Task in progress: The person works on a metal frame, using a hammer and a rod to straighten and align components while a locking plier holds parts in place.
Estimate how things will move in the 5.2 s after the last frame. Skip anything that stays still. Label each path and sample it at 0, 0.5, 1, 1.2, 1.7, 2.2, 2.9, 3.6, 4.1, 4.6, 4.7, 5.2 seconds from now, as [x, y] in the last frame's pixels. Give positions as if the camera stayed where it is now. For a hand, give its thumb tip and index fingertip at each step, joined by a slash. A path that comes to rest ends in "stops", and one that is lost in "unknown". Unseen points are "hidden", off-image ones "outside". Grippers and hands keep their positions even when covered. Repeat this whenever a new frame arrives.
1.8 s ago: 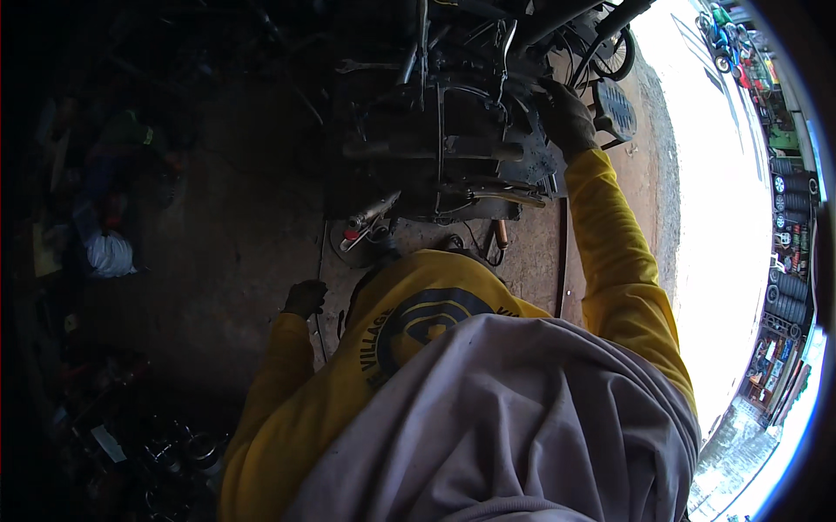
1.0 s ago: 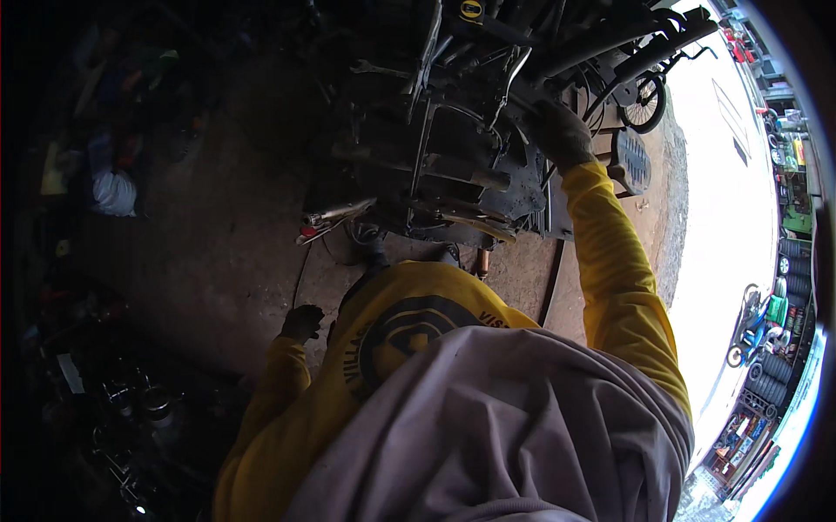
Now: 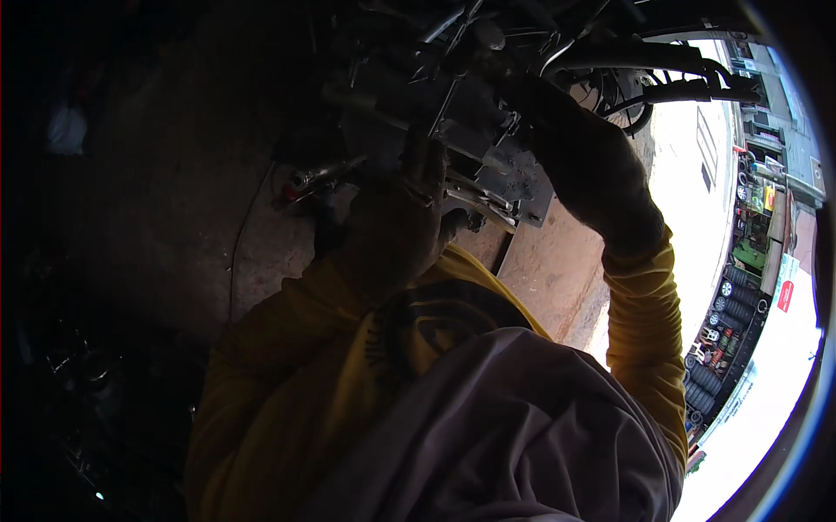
ball-peen hammer with metal handle: [515, 81] [516, 40] [482, 85] [489, 16] [489, 26] [489, 94] [457, 81] [460, 88] [480, 67] [563, 99] [536, 127] [569, 139]
left hand: [460, 225]/[438, 142] [456, 222]/[433, 151] [462, 224]/[436, 155] [455, 220]/[430, 150] [455, 223]/[434, 156] [446, 226]/[409, 148] [438, 219]/[398, 146] [442, 225]/[403, 152] [445, 229]/[403, 150] [442, 229]/[399, 153] [440, 232]/[402, 159] [417, 240]/[392, 173]
right hand: [534, 129]/[524, 79] [536, 105]/[514, 76] [529, 111]/[508, 79] [528, 69]/[496, 32] [533, 79]/[506, 47] [531, 151]/[516, 118] [526, 133]/[475, 100] [540, 140]/[497, 113] [531, 131]/[510, 109] [566, 158]/[568, 123] [547, 180]/[542, 141] [564, 184]/[561, 163]

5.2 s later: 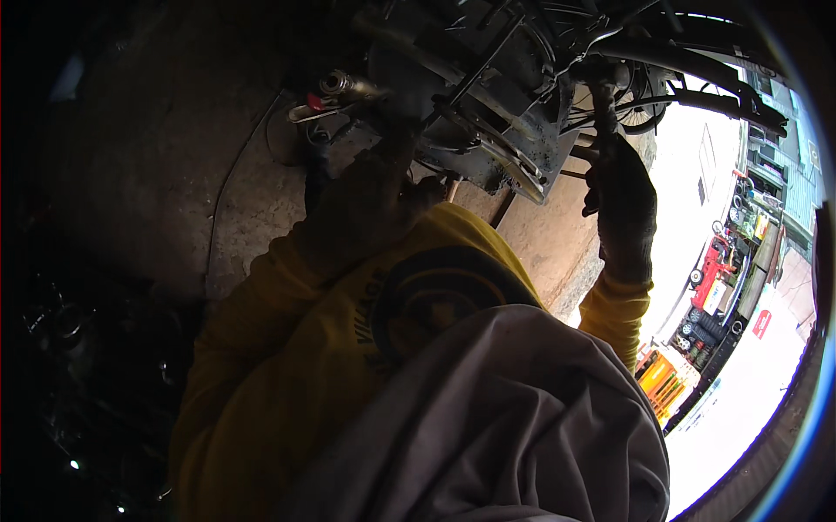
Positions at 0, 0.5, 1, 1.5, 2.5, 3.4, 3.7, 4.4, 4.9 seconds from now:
ball-peen hammer with metal handle: [605, 117] [580, 165] [595, 157] [623, 168] [507, 102] [495, 95] outside [497, 99] [515, 97]
left hand: [436, 192]/[420, 115] [402, 192]/[401, 143] [408, 176]/[415, 124] [405, 184]/[402, 159] [442, 186]/[439, 124] [439, 190]/[421, 176] [427, 191]/[408, 178] [427, 191]/[413, 177] [421, 180]/[409, 170]
right hand: [594, 161]/[592, 139] [561, 184]/[569, 168] [581, 185]/[580, 168] [588, 204]/[604, 178] [580, 171]/[561, 126] [566, 141]/[536, 88] [609, 61]/outside [576, 149]/[541, 99] [603, 174]/[572, 123]

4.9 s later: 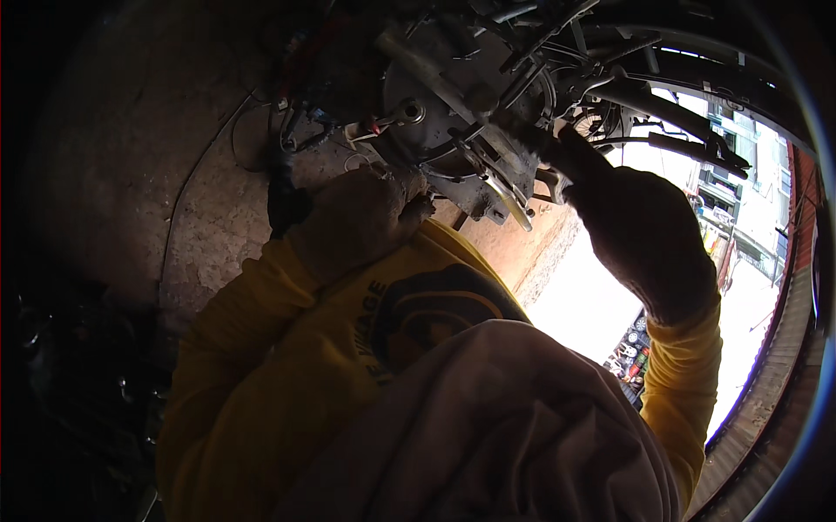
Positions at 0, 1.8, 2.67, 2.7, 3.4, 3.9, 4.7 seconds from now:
ball-peen hammer with metal handle: [525, 133] [472, 248] [416, 177] [418, 182] [431, 184] [385, 170] [452, 239]
left hand: [423, 198]/[409, 187] [418, 14]/[447, 6] [513, 86]/[523, 100] [514, 91]/[524, 103] [509, 94]/[520, 104] [509, 88]/[521, 99] [500, 77]/[505, 84]
right hand: [592, 207]/[571, 162] [456, 287]/[475, 264] [396, 227]/[418, 215] [398, 228]/[420, 216] [416, 230]/[431, 224] [378, 227]/[397, 217] [421, 241]/[426, 243]

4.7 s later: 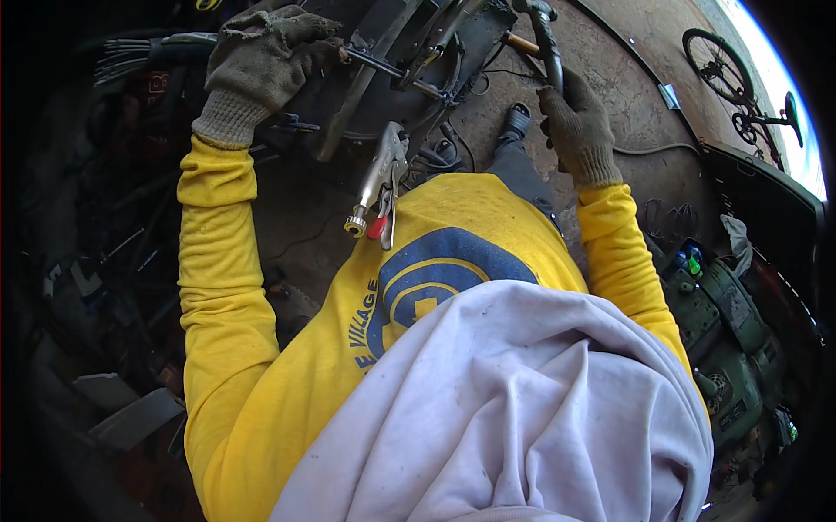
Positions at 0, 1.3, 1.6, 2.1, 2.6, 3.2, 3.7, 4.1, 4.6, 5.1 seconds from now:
ball-peen hammer with metal handle: [547, 47] [577, 73] [563, 59] [570, 70] [553, 74] [473, 117] [447, 106] [442, 96] [446, 97] outside
left hand: [323, 49]/[329, 39] [325, 78]/[322, 74] [319, 56]/[332, 66] [328, 76]/[290, 84] [314, 35]/outside [326, 32]/[283, 4] [319, 28]/[287, 5] [328, 22]/outside [326, 20]/outside [239, 20]/outside
right hand: [543, 88]/[551, 74] [567, 111]/[567, 92] [555, 104]/[556, 83] [561, 109]/[563, 89] [552, 117]/[554, 92] [506, 155]/[504, 116] [486, 143]/[485, 115] [483, 121]/[491, 109] [486, 134]/[502, 120] [443, 27]/[452, 6]

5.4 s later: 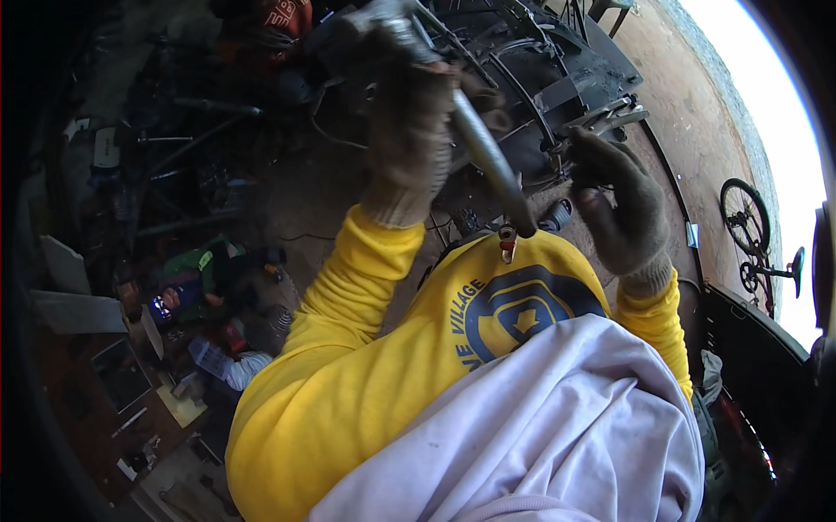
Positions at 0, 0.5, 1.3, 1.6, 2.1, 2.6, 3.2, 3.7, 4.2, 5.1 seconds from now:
ball-peen hammer with metal handle: [451, 98] [400, 110] [430, 84] [427, 80] [459, 87] [459, 87] hidden hidden hidden hidden
plain steel locking pliers: [604, 121] [604, 121] [588, 128] [582, 127] [578, 126] [605, 102] [639, 133] [627, 157] [629, 150] [586, 127]
left hand: [445, 71]/[456, 75] [423, 77]/[403, 68] [437, 73]/[428, 58] [422, 65]/[417, 52] [435, 36]/[430, 21] [584, 131]/[579, 104] [593, 140]/[600, 110] [591, 125]/[598, 116] [508, 101]/[521, 91] [504, 106]/[523, 98]
right hand: [581, 188]/[578, 131] [652, 134]/[642, 130] [621, 76]/[618, 77] [615, 73]/[614, 80] [617, 78]/[617, 83] [621, 72]/[614, 82] [645, 100]/[654, 87] [655, 113]/[629, 83] [657, 112]/[632, 88] [624, 82]/[607, 72]

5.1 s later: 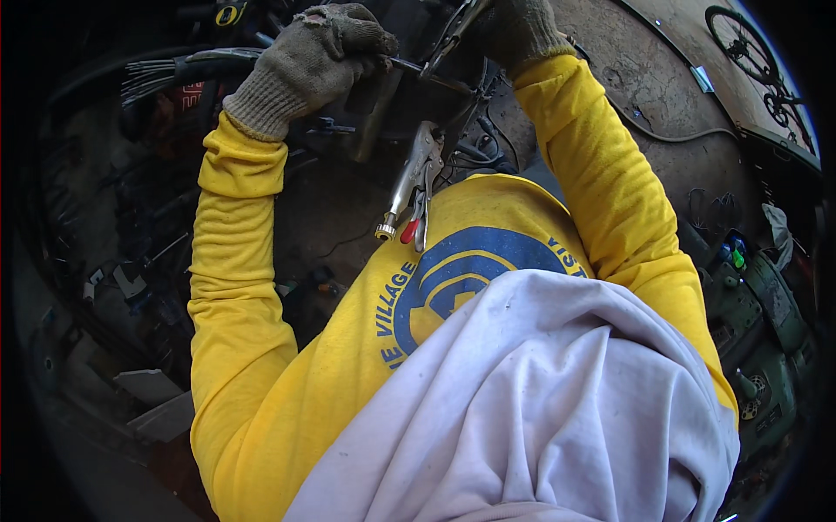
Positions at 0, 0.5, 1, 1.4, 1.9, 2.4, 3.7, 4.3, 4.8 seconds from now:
left hand: [373, 65]/[387, 43] [372, 65]/[388, 43] [369, 60]/[384, 43] [369, 62]/[383, 43] [373, 65]/[386, 42] [376, 61]/[387, 42] [393, 47]/[413, 23] [468, 15]/[458, 8] [474, 12]/[464, 8]

